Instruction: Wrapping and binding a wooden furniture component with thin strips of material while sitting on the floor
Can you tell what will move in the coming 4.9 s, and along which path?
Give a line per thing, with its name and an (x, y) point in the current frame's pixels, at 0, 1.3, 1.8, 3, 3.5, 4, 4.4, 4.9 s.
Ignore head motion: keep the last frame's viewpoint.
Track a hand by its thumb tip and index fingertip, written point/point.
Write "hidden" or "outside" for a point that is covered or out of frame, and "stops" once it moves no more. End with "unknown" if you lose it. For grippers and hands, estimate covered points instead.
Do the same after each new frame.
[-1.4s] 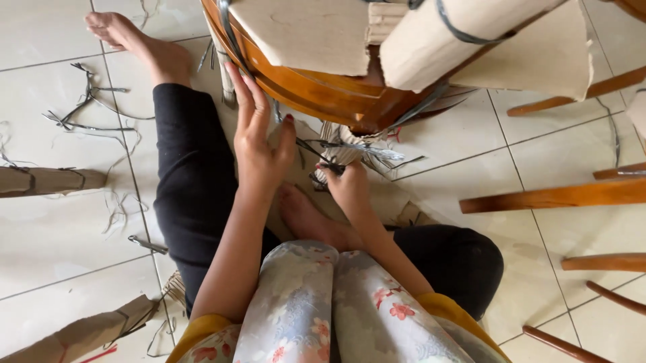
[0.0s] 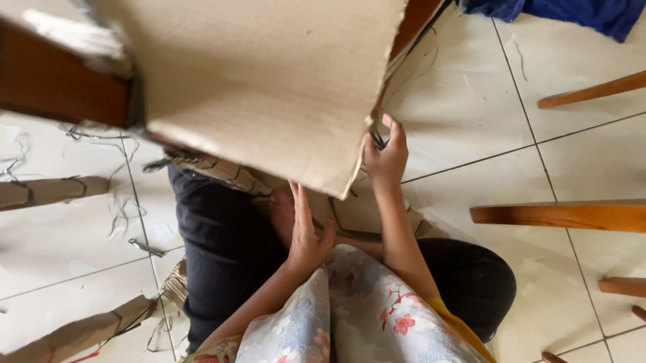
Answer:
wooden chair with cardboard cover: (252, 76) (330, 83) (316, 91) (302, 108) (284, 101) (266, 101) stops
small black snips: (376, 137) hidden hidden hidden hidden hidden (344, 189) (343, 207)
left hand: (328, 219)/(300, 185) (275, 177)/(246, 138) (280, 180)/(260, 155) (352, 227)/(353, 201) (342, 223)/(343, 206) (336, 232)/(342, 218) (307, 194)/(303, 172) (281, 187)/(289, 183)
right hand: (368, 135)/(385, 116) (387, 156)/(414, 152) (377, 167)/(410, 158) (357, 172)/(385, 172) (341, 170)/(375, 170) (326, 168)/(365, 159) (348, 202)/(369, 191) (347, 218)/(353, 204)

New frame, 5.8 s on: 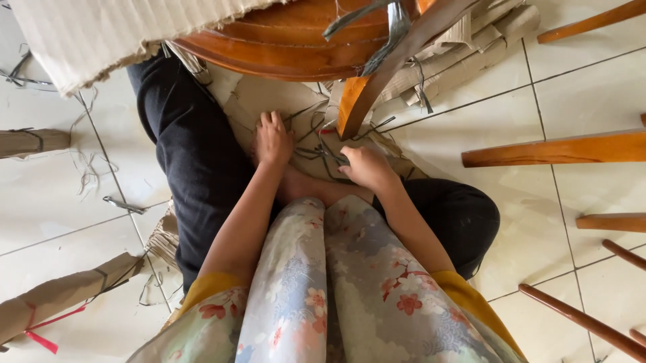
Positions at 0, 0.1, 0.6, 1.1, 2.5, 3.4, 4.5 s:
corrugated cardboard sleeve: (409, 78) (409, 78) (409, 78) (409, 78) (412, 93) (420, 117) (387, 116)
small black snips: (339, 159) (339, 159) (324, 156) (369, 158) hidden hidden hidden
left hand: (292, 133)/(276, 118) (289, 133)/(282, 132) (317, 173)/(320, 170) (335, 187)/(340, 179) (358, 198)/(364, 186) (359, 173)/(377, 165) (351, 177)/(345, 148)
right hand: (343, 170)/(346, 157) (343, 170)/(345, 157) (337, 155)/(325, 148) (384, 171)/(380, 169) (383, 120)/(383, 114) (414, 122)/(423, 116) (427, 152)/(422, 156)

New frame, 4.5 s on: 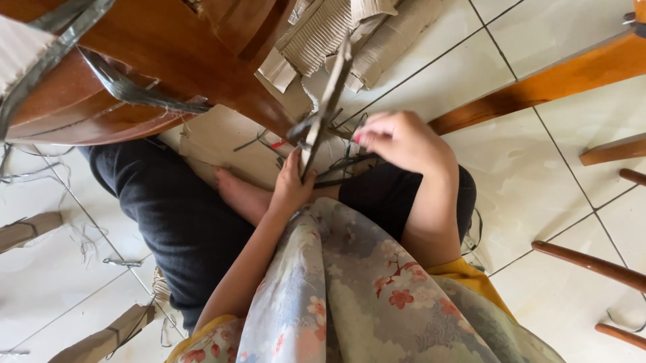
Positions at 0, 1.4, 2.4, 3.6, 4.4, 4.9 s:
corrugated cardboard sleeve: (326, 106) (328, 132) (316, 129) (263, 113) (251, 125) (269, 131)
left hand: (315, 175)/(301, 148) (341, 178)/(305, 128) (352, 164)/(328, 125) (245, 116)/(235, 110) (273, 158)/(281, 157) (307, 171)/(323, 166)
right hand: (355, 139)/(356, 142) (309, 131)/(301, 119) (335, 137)/(332, 128) (280, 89)/(297, 80) (288, 106)/(283, 84) (365, 139)/(366, 145)

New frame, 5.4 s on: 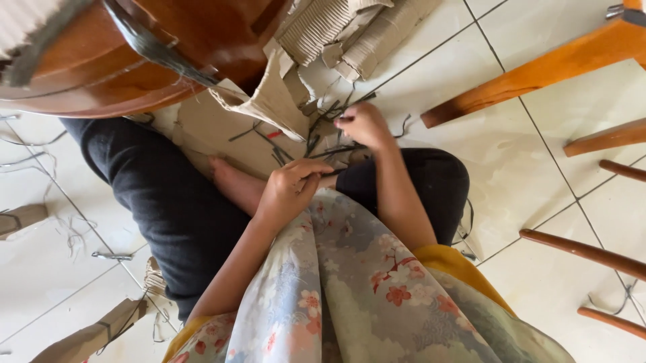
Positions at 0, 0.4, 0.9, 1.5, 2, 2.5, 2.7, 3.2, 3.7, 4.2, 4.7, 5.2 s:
grey plastic tying strip: (341, 116) (380, 54) (364, 69) (387, 80) (392, 77) (381, 77) (386, 72) (314, 66) (249, 89) (319, 70) (231, 97) (239, 107)
left hand: (315, 174)/(330, 168) (282, 177)/(294, 165) (273, 170)/(285, 157) (251, 159)/(261, 145) (254, 158)/(263, 145) (256, 157)/(263, 143) (251, 143)/(257, 128) (254, 92)/(247, 70) (213, 78)/(225, 78) (221, 119)/(240, 122) (233, 120)/(253, 99) (239, 127)/(243, 127)
right hand: (338, 125)/(343, 130) (363, 76)/(358, 80) (354, 77)/(351, 72) (352, 72)/(354, 66) (365, 63)/(367, 58) (350, 58)/(340, 49) (343, 57)/(329, 43) (324, 56)/(323, 64) (319, 54)/(322, 62) (303, 70)/(299, 67) (279, 95)/(275, 87) (250, 110)/(240, 100)

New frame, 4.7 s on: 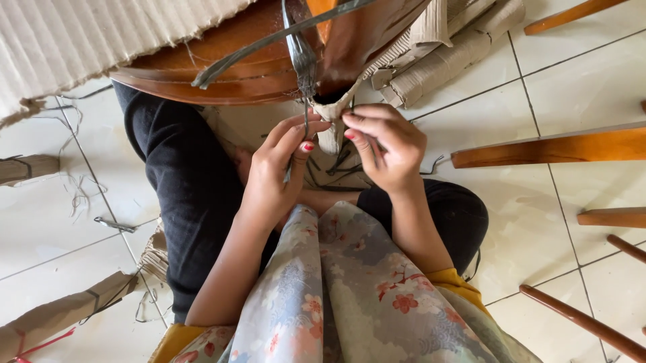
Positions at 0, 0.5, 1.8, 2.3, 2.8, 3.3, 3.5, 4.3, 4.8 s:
grey plastic tying strip: (306, 119) (312, 130) (351, 130) (350, 126) (330, 126) (333, 143) (330, 132) (320, 113) (318, 106)
left hand: (307, 142)/(328, 126) (310, 149)/(310, 148) (345, 121)/(340, 111) (340, 124)/(340, 97) (338, 126)/(318, 111) (324, 138)/(326, 156) (294, 118)/(306, 142) (274, 113)/(265, 120) (282, 114)/(290, 110)
right hand: (347, 125)/(344, 117) (320, 134)/(312, 123) (344, 140)/(337, 134) (355, 114)/(370, 113) (344, 134)/(343, 139) (345, 139)/(339, 142) (352, 129)/(355, 132) (346, 121)/(345, 132) (343, 105)/(344, 118)

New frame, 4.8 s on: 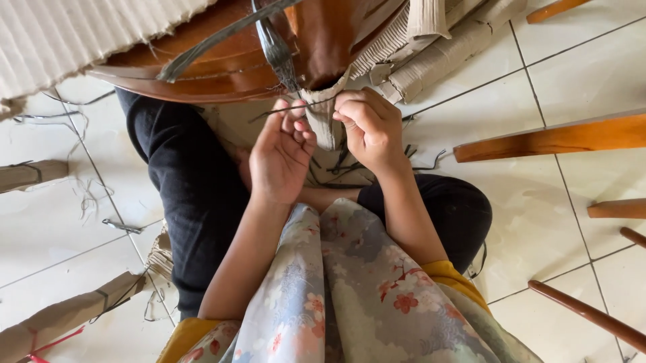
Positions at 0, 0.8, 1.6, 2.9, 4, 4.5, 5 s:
grey plastic tying strip: (308, 104) (321, 103) (297, 111) (300, 124) (316, 110) stops
left hand: (273, 112)/(281, 108) (317, 114)/(296, 102) (302, 106)/(298, 104) (308, 118)/(304, 123) (319, 116)/(326, 112) (308, 111)/(307, 122) (304, 113)/(301, 120)
right hand: (331, 103)/(334, 116) (327, 107)/(335, 115) (329, 106)/(334, 114) (326, 110)/(332, 118) (311, 143)/(322, 144) (332, 111)/(325, 114) (329, 111)/(322, 112)

